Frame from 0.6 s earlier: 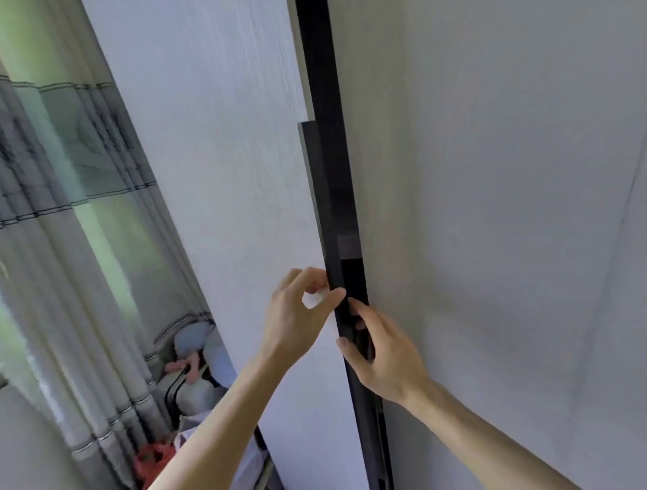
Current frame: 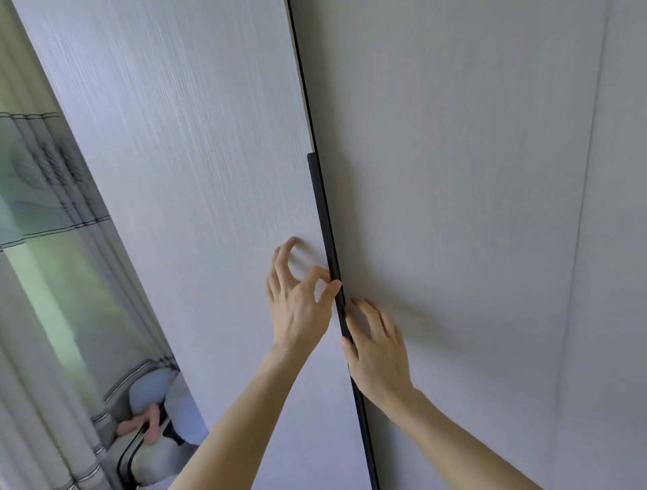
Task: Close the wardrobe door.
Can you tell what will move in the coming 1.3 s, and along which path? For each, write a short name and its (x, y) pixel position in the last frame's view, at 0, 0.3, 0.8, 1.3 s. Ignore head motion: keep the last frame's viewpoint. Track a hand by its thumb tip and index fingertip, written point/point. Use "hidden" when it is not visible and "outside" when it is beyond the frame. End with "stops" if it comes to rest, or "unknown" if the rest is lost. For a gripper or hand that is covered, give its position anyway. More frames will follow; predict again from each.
white wardrobe door with black handle: (212, 222) (225, 219) (228, 228) (222, 215)
left hand: (337, 281)/(334, 284) (339, 272)/(336, 275) (336, 272)/(330, 266) (328, 200)/(302, 164)
right hand: (347, 339)/(350, 311) (351, 324)/(354, 300) (353, 320)/(354, 296) (364, 208)/(365, 168)

